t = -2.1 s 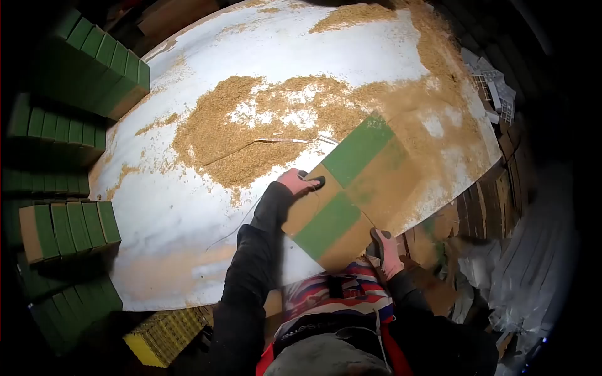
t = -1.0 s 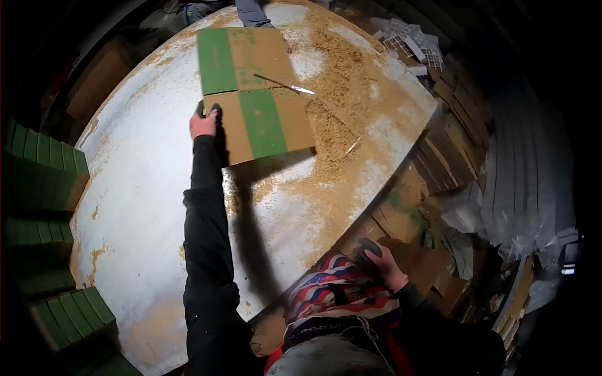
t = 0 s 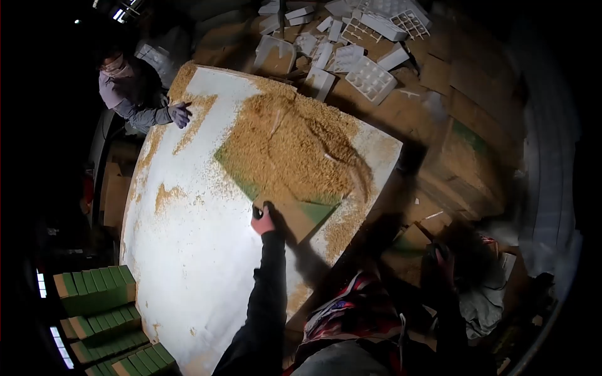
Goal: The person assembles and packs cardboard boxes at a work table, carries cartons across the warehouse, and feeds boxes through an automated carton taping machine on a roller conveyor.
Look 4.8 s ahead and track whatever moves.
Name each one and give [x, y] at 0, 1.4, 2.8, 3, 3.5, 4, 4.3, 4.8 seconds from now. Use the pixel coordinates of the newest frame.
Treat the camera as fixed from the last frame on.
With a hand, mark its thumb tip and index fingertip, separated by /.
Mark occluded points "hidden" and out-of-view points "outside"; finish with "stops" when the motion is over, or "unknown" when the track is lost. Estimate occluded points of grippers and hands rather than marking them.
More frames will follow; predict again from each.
left hand: [264, 205]/[260, 202] [318, 310]/[304, 299] outside outside outside outside [280, 373]/[281, 372] outside
right hand: [434, 250]/[434, 240] [347, 267]/[345, 248] outside [278, 375]/[278, 374] [256, 375]/[256, 372] [262, 373]/[256, 372] [268, 371]/[267, 370] outside

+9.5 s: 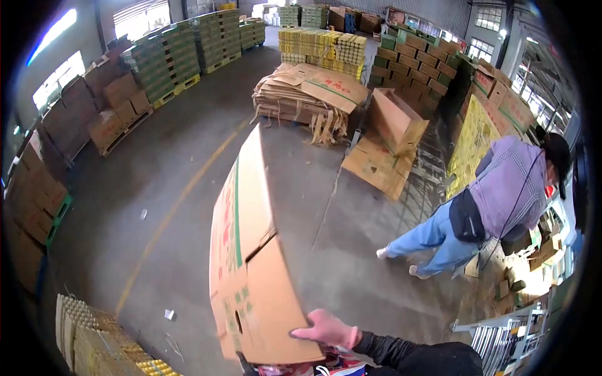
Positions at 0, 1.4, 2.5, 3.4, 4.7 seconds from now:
bunch of pink and white plastic straps: hidden [258, 80] [284, 74] [280, 83] [460, 123]
large flattened carton with red lettering: [249, 263] [313, 92] [313, 92] hidden hidden
left hand: [233, 333]/[245, 329] [254, 75]/[256, 79] [280, 72]/[283, 74] [282, 88]/[281, 92] [456, 123]/[459, 124]
right hand: [294, 333]/[303, 328] [293, 85]/[291, 88] [296, 65]/[295, 68] [267, 74]/[268, 77] [447, 112]/[447, 117]

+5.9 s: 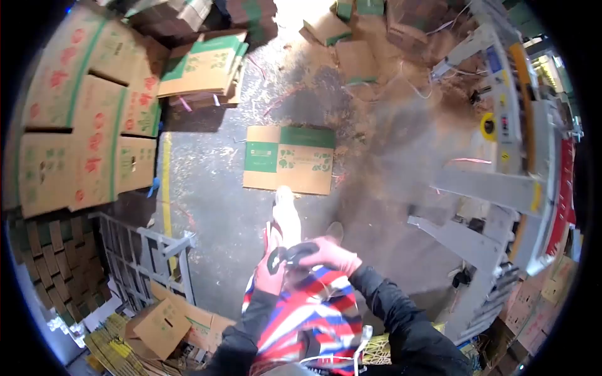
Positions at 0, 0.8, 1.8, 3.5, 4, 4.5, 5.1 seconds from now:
bunch of pink and white plastic straps: [285, 256] [271, 208] outside hidden hidden hidden hidden
small flattened green and brown carton: [289, 160] [291, 117] hidden hidden hidden hidden hidden
left hand: [282, 262]/[277, 249] [289, 222]/[282, 212] outside unknown
right hand: [303, 259]/[297, 246] [319, 141]/[321, 140] [496, 3]/[487, 2] unknown

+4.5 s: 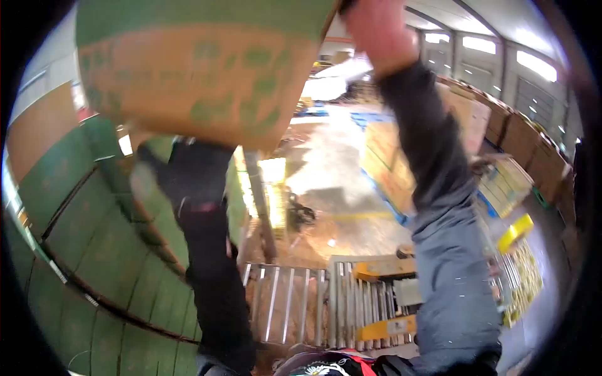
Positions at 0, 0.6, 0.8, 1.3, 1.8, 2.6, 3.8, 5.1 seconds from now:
green cardboard box: [202, 66] [334, 255] [331, 266] [323, 274] [367, 282] [390, 264] [390, 264] hidden
green cardboard box: [49, 160] [49, 160] [49, 160] hidden hidden [184, 134] [350, 295] hidden
green cardboard box: [75, 221] [75, 221] [75, 221] [75, 221] [75, 221] [75, 221] hidden [156, 171]
left hand: [153, 160]/[197, 121] [270, 290]/[268, 292] [267, 291]/[263, 294] [299, 315]/[295, 296] [352, 308]/[336, 294] [133, 87]/[115, 93] [316, 308]/[306, 288] [127, 141]/[119, 134]
right hand: outside [334, 290]/[340, 288] [330, 306]/[332, 304] [310, 290]/[308, 282] [360, 304]/[359, 293] [197, 165]/[214, 126] [338, 269]/[340, 260] [236, 225]/[229, 225]

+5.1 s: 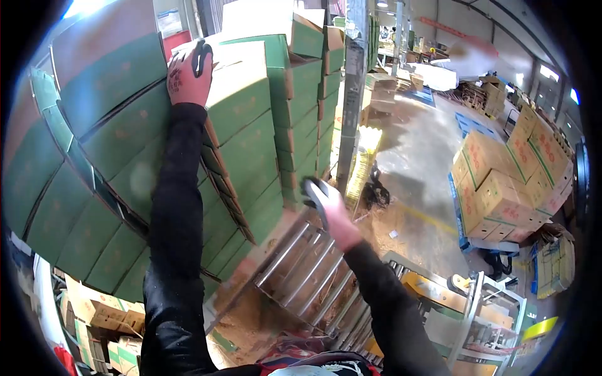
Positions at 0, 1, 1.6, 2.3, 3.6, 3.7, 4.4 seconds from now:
green cardboard box: [235, 94] [389, 294] [398, 308] [424, 265] hidden hidden hidden
green cardboard box: [245, 146] [245, 146] [245, 146] [301, 141] [385, 266] [385, 266] hidden
green cardboard box: [252, 177] hidden hidden hidden [247, 148] [249, 139] [393, 296]
left hand: [211, 57]/[203, 48] [352, 299]/[362, 274] [373, 308]/[367, 290] [329, 228]/[336, 209] [240, 140]/[236, 131] [270, 163]/[266, 156] [374, 307]/[382, 280]
right hand: [314, 186]/[306, 182] [410, 286]/[421, 277] [393, 317]/[396, 303] [345, 185]/[346, 174] [271, 175]/[279, 169] [273, 164]/[277, 158] [418, 278]/[431, 268]

